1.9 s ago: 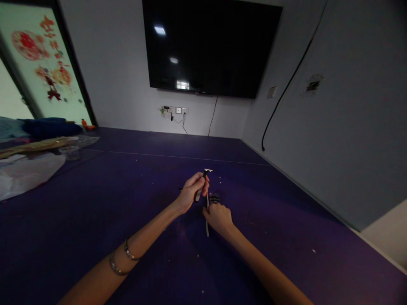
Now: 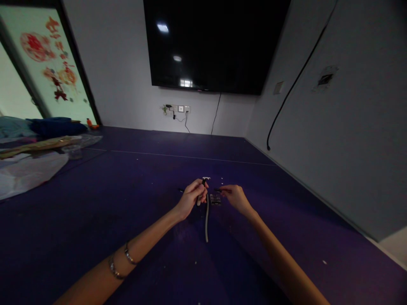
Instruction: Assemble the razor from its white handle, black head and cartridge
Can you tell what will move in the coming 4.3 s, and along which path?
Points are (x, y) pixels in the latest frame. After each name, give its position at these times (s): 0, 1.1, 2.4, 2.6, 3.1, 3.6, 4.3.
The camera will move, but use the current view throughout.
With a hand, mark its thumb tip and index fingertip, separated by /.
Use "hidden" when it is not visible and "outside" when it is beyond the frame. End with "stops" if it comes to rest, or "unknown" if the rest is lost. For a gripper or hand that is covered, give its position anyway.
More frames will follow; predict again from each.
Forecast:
black and grey razor handle: (202, 189) (212, 199) (212, 200) (213, 200) (213, 200) (204, 190) (206, 191)
black cartridge with green strip: (218, 190) (214, 183) (215, 185) (215, 185) (215, 185) (207, 176) (208, 173)
left hand: (206, 185)/(207, 188) (219, 204)/(212, 199) (219, 204)/(210, 199) (218, 203)/(211, 199) (219, 202)/(212, 199) (207, 187)/(209, 185) (206, 184)/(209, 186)
right hand: (223, 191)/(217, 189) (222, 188)/(216, 182) (223, 188)/(222, 187) (224, 188)/(223, 189) (224, 187)/(224, 188) (220, 188)/(216, 188) (203, 197)/(206, 206)

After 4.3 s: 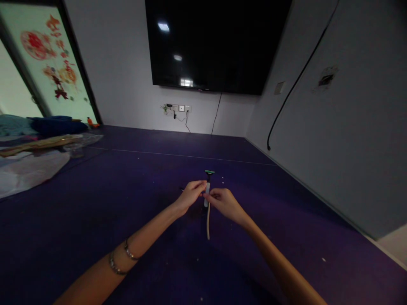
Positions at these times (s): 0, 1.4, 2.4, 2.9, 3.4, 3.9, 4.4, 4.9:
black and grey razor handle: (207, 190) (203, 209) stops
black cartridge with green strip: (209, 172) (201, 194) (201, 194) hidden hidden hidden hidden hidden
black razor cartridge: (182, 188) (182, 189) (189, 185) (211, 193) (211, 193) (213, 190) (213, 191) (212, 193)
left hand: (207, 183)/(210, 185) (179, 188)/(183, 188) (187, 187)/(188, 187) (207, 196)/(209, 195) (210, 197)/(212, 194) (208, 192)/(210, 191) (208, 193)/(210, 192) (208, 196)/(209, 193)
right hand: (205, 195)/(207, 204) (215, 201)/(220, 209) (223, 194)/(222, 197) (216, 198)/(211, 194) (218, 195)/(214, 194) (219, 192)/(215, 192) (219, 193)/(216, 192) (219, 195)/(218, 194)

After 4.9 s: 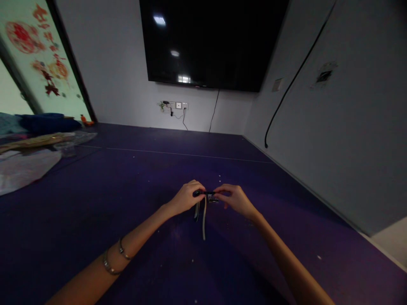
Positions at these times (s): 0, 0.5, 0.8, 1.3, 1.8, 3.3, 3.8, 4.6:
black razor cartridge: (208, 192) (217, 193) (217, 195) (215, 197) (215, 197) (214, 196) (215, 196) hidden
left hand: (204, 195)/(206, 193) (212, 203)/(215, 191) (212, 202)/(216, 191) (212, 203)/(215, 194) (212, 204)/(215, 194) unknown
right hand: (216, 194)/(214, 194) (221, 194)/(220, 192) (220, 196)/(217, 194) (219, 198)/(216, 197) (220, 198)/(216, 196) (218, 199)/(213, 197) (219, 197)/(215, 195) (230, 191)/(227, 191)

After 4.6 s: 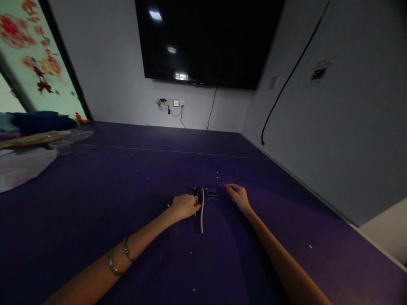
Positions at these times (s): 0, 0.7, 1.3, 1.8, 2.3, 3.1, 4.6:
black and grey razor handle: (196, 198) (202, 187) (229, 190) (275, 213) (277, 215) (280, 218) (280, 218)
long white handle: (202, 211) (202, 211) (202, 211) (202, 211) (205, 210) (245, 211) (290, 220)
black cartridge with green strip: (196, 188) (204, 174) (227, 175) (265, 196) (266, 199) hidden (267, 198)
left hand: (200, 205)/(193, 207) (202, 195)/(197, 196) (207, 206)/(201, 207) (206, 208)/(200, 210) (203, 207)/(199, 211) (229, 214)/(222, 213) (210, 196)/(212, 184)
right hand: (227, 187)/(225, 186) (211, 185)/(210, 184) (227, 185)/(227, 185) (272, 207)/(273, 210) (268, 204)/(270, 205) (239, 197)/(237, 197) (278, 200)/(274, 198)

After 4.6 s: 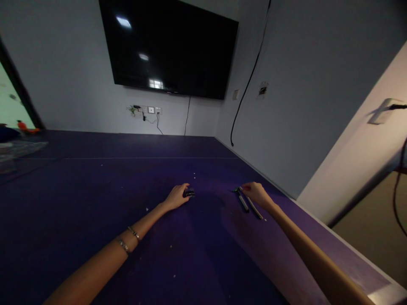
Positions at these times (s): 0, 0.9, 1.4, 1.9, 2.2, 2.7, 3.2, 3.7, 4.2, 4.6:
clear cartridge tray: (189, 193) (237, 197) (247, 198) (255, 199) stops
left hand: (189, 197)/(190, 186) (209, 211)/(209, 193) (195, 207)/(197, 195) (194, 208)/(197, 198) (192, 207)/(194, 197) (184, 204)/(185, 195) (164, 195)/(163, 189) stops
right hand: (244, 190)/(241, 189) (239, 203)/(232, 192) unknown

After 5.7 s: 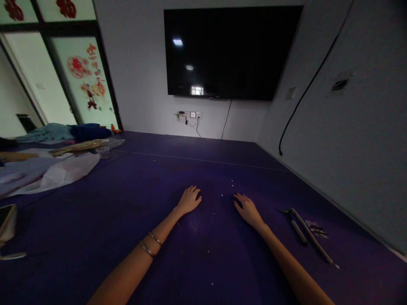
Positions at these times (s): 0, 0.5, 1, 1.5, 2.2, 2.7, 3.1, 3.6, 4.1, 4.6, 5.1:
black and grey razor handle: (297, 228) (297, 228) (296, 226) (289, 216) (232, 199) (220, 205) (207, 203) (208, 203) (208, 199) stops
long white handle: (311, 235) (311, 235) (311, 235) (311, 235) (311, 235) (311, 235) (311, 235) (307, 230) (306, 230) (248, 210) (220, 203)
black cartridge with green strip: (287, 212) (287, 212) (285, 211) (279, 204) (226, 189) (217, 190) (207, 191) stops
left hand: (201, 197)/(200, 191) (200, 196)/(200, 191) (200, 196)/(199, 190) (204, 193)/(205, 191) (236, 195)/(233, 205) (223, 197)/(219, 206) (208, 198)/(204, 201) (211, 199)/(206, 201) (210, 203)/(205, 206) stops
right hand: (235, 202)/(233, 196) (288, 203)/(284, 197) (296, 228)/(296, 232) (289, 219)/(288, 225) (238, 206)/(235, 206) (237, 210)/(236, 211) (284, 224)/(282, 229) (314, 240)/(319, 247) (307, 238)/(313, 247) (249, 216)/(252, 225) (219, 209)/(222, 214)

